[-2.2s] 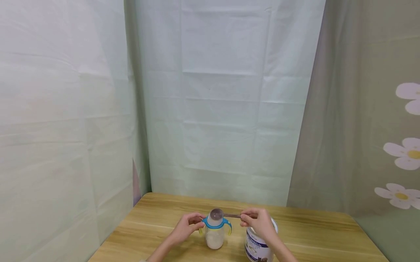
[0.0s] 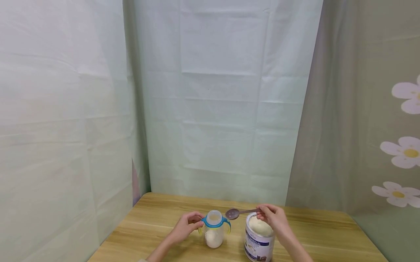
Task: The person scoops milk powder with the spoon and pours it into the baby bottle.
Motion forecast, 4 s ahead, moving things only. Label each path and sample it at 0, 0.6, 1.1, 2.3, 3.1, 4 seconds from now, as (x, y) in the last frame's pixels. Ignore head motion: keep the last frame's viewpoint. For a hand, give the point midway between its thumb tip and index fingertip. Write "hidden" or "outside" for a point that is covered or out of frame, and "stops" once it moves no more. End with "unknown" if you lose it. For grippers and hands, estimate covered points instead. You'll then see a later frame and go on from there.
metal spoon: (242, 212) (247, 211) (252, 211) (260, 208) (264, 211) (265, 216)
right hand: (252, 208) (258, 205) (262, 204) (270, 200) (273, 201) (269, 209)

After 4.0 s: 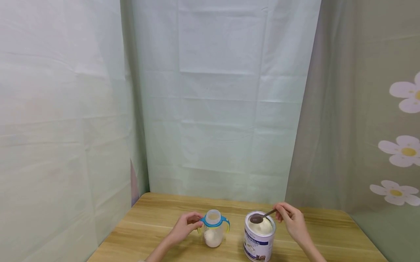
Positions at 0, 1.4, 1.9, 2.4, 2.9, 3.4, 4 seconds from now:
metal spoon: (264, 215) (265, 216) (269, 218) stops
right hand: (269, 208) (268, 213) (269, 211) (270, 208) (279, 213) (282, 217) (279, 219)

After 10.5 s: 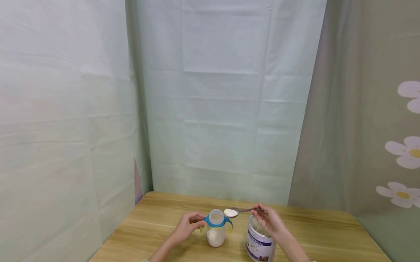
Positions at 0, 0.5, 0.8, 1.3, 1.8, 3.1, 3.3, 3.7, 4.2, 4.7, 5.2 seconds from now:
metal spoon: (241, 211) (238, 210) (237, 210) (235, 208) (233, 208) (227, 209) (227, 210) (226, 210) (225, 212) (227, 212) (229, 209)
right hand: (250, 206) (247, 205) (246, 205) (244, 203) (241, 203) (228, 203) (227, 204) (225, 205) (224, 208) (227, 206) (232, 202)

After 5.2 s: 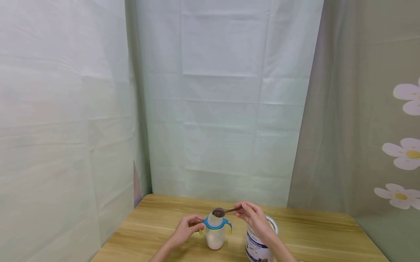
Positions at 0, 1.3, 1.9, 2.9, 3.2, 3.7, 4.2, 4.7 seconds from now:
metal spoon: (228, 211) (237, 209) (242, 209) (252, 212) (253, 213) (257, 215) (260, 214) (262, 215)
right hand: (230, 204) (245, 202) (252, 202) (262, 204) (263, 205) (266, 207) (270, 207) (272, 208)

